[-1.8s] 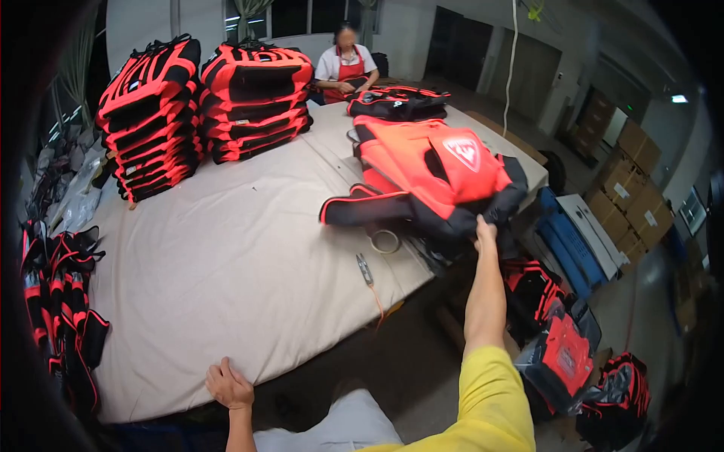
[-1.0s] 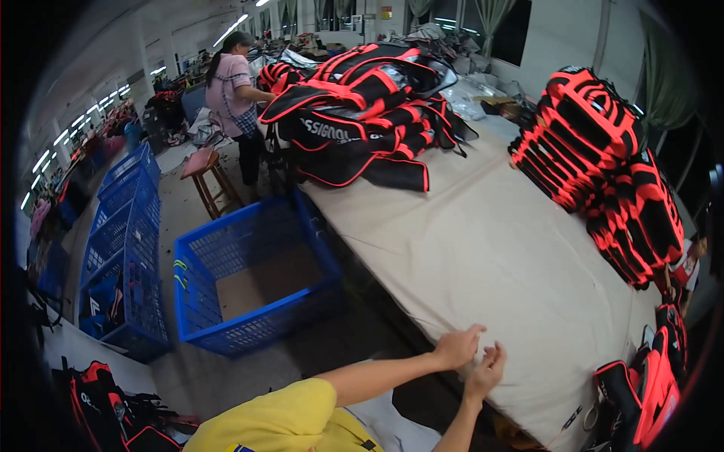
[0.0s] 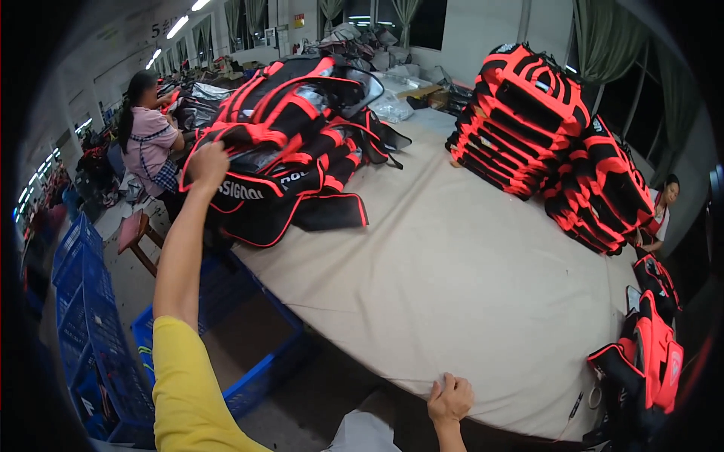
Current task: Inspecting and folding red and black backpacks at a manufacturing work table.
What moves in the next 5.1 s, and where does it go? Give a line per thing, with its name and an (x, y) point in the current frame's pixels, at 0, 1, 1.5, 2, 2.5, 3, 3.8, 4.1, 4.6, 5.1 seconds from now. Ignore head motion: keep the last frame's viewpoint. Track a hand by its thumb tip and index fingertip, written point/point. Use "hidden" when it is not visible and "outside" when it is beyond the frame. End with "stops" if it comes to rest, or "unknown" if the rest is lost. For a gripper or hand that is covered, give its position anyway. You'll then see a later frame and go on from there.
red and black backpack: (283, 113) (450, 322) (452, 338) (475, 340) (426, 289) (377, 324) (487, 352) (532, 312) (524, 284) (454, 260)
left hand: (222, 152)/(220, 155) (426, 409)/(426, 391) (371, 312)/(345, 306) (439, 434)/(440, 422) (378, 391)/(318, 362) (412, 380)/(399, 357) (394, 380)/(407, 362) (381, 381)/(413, 358) (384, 387)/(400, 370) (397, 410)/(393, 368)
right hand: (434, 383)/(447, 376) outside/(501, 441) (490, 424)/(477, 416) (624, 318)/(636, 286) (498, 343)/(512, 318) (415, 394)/(441, 367) (507, 444)/(513, 433) (506, 445)/(521, 428) (501, 439)/(501, 419) (451, 320)/(453, 311)

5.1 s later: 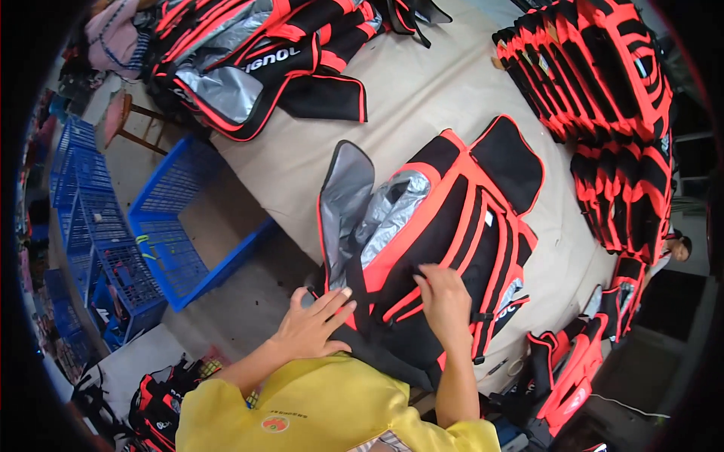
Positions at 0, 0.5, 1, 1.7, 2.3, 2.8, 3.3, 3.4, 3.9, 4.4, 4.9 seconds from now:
red and black backpack: (436, 266) (428, 243) (425, 248) (422, 257) (430, 260) (428, 266) (444, 262) (448, 264) (446, 279) (442, 272) (443, 264)
left hand: (349, 344)/(353, 306) (337, 266)/(316, 253) (312, 255)/(289, 258) (414, 233)/(412, 227) (406, 223)/(401, 218) (396, 224)/(390, 215) (326, 294)/(322, 280) (323, 291)/(323, 279) (318, 292)/(319, 283) (310, 285)/(325, 280) (314, 283)/(327, 278)
right hand: (419, 280)/(425, 270) (380, 258)/(390, 233) (419, 273)/(442, 272) (424, 290)/(448, 298) (439, 295)/(458, 303) (435, 287)/(452, 293) (368, 267)/(398, 275) (350, 277)/(381, 283) (440, 356)/(444, 354) (425, 320)/(446, 304) (408, 308)/(433, 290)

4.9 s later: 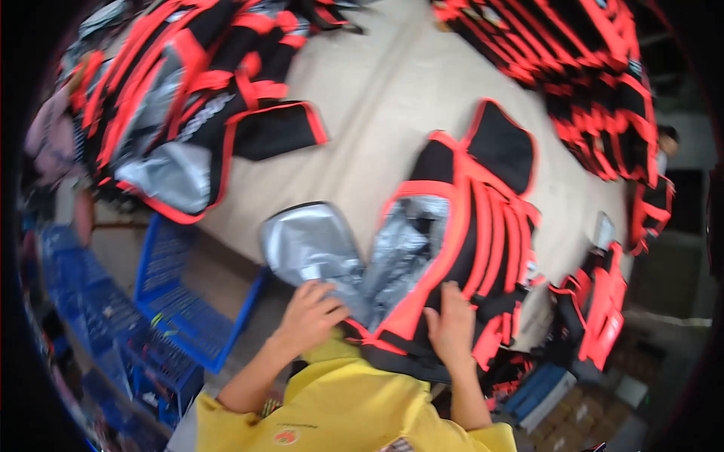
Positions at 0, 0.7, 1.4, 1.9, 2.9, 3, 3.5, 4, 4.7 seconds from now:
left hand: (336, 320)/(346, 312) (442, 247)/(449, 223) (417, 223)/(422, 196) (420, 229)/(425, 201) (411, 226)/(416, 198) (414, 225)/(416, 197) (406, 229)/(411, 198) (414, 221)/(419, 192) (426, 216)/(431, 193)
right hand: (432, 310)/(450, 287) (446, 295)/(474, 282) (513, 206)/(517, 208) (504, 189)/(507, 199) (511, 214)/(507, 213) (505, 239)/(501, 241) (500, 244)/(500, 245) (530, 188)/(529, 185) (479, 324)/(506, 304)

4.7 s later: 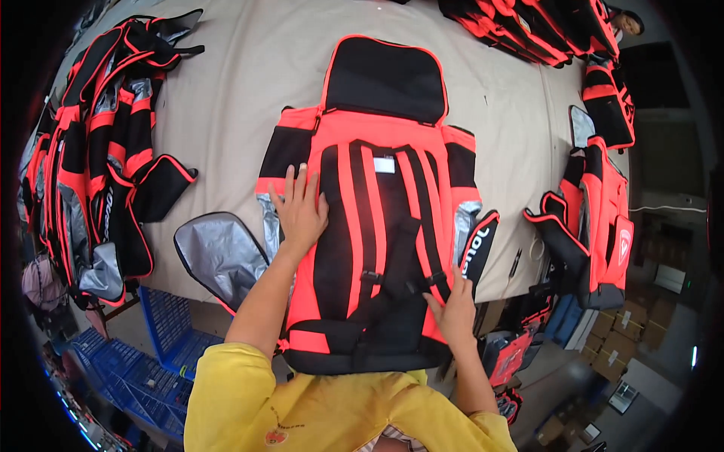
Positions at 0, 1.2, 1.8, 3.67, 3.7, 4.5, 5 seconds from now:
red and black backpack: (371, 237) (378, 242) (370, 254) (362, 263) (365, 264) (409, 291) (422, 288)
left hand: (321, 200)/(314, 175) (316, 185)/(311, 164) (342, 222)/(368, 174) (512, 155)/(498, 158) (515, 158)/(502, 163) (447, 248)/(440, 161) (402, 224)/(409, 195)
right hand: (429, 297)/(455, 266) (456, 213)/(425, 203) (432, 224)/(429, 199) (341, 358)/(342, 326) (341, 356)/(342, 324) (423, 254)/(410, 267) (363, 337)/(365, 331)

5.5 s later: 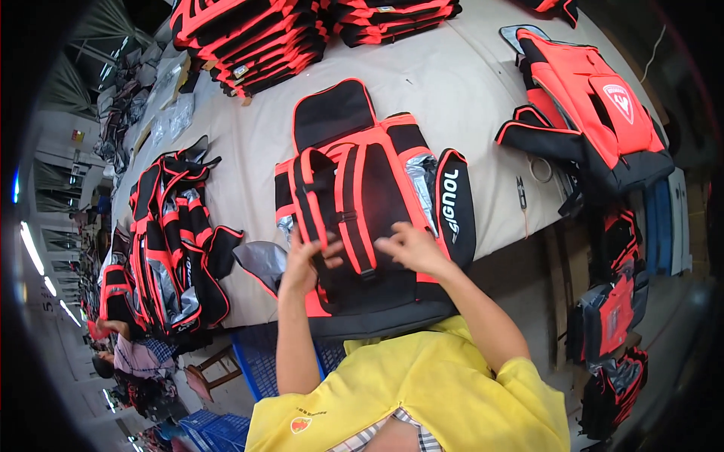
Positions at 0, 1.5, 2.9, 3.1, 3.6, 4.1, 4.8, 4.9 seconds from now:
red and black backpack: (362, 226) (375, 236) (363, 246) (353, 250) (328, 254) (337, 256) (343, 260) (348, 253)
left hand: (318, 237)/(309, 218) (303, 218)/(315, 215) (296, 317)/(298, 312) (245, 340)/(238, 329) (401, 311)/(379, 277) (358, 320)/(345, 303) (387, 279)/(390, 263) (388, 279)/(392, 265)
right hand: (381, 245)/(390, 238) outside (460, 296)/(463, 260) (467, 293)/(471, 262) (372, 304)/(379, 266) (441, 299)/(442, 293) (486, 294)/(481, 251) (470, 286)/(468, 258)

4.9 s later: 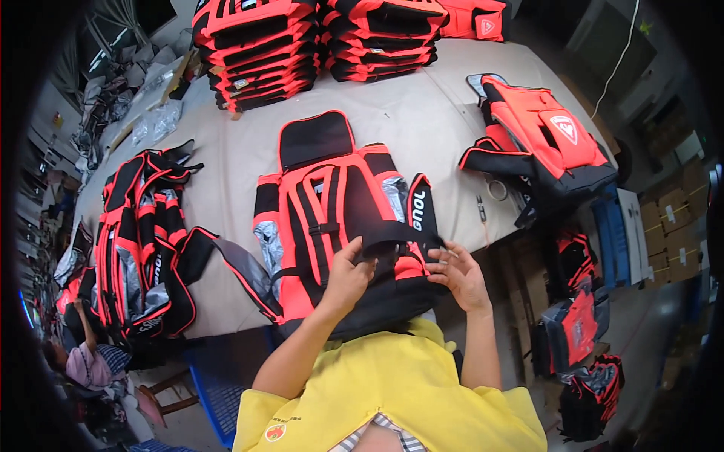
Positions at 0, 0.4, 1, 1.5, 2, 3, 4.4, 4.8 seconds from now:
red and black backpack: (339, 237) (346, 238) (351, 236) (354, 233) (345, 237) (337, 239) (352, 227) (359, 219)
left hand: (376, 259)/(381, 245) (319, 285)/(321, 274) (313, 302)/(307, 289) (321, 302)/(314, 290) (367, 289)/(357, 278) (391, 304)/(388, 293) (397, 231)/(389, 234) (368, 235)/(373, 232)
right hand: (447, 267)/(443, 246) (445, 282)/(437, 296) (452, 264)/(469, 253) (376, 332)/(360, 330) (395, 246)/(399, 242) (448, 258)/(451, 253) (470, 253)/(474, 248) (475, 249)/(478, 242)

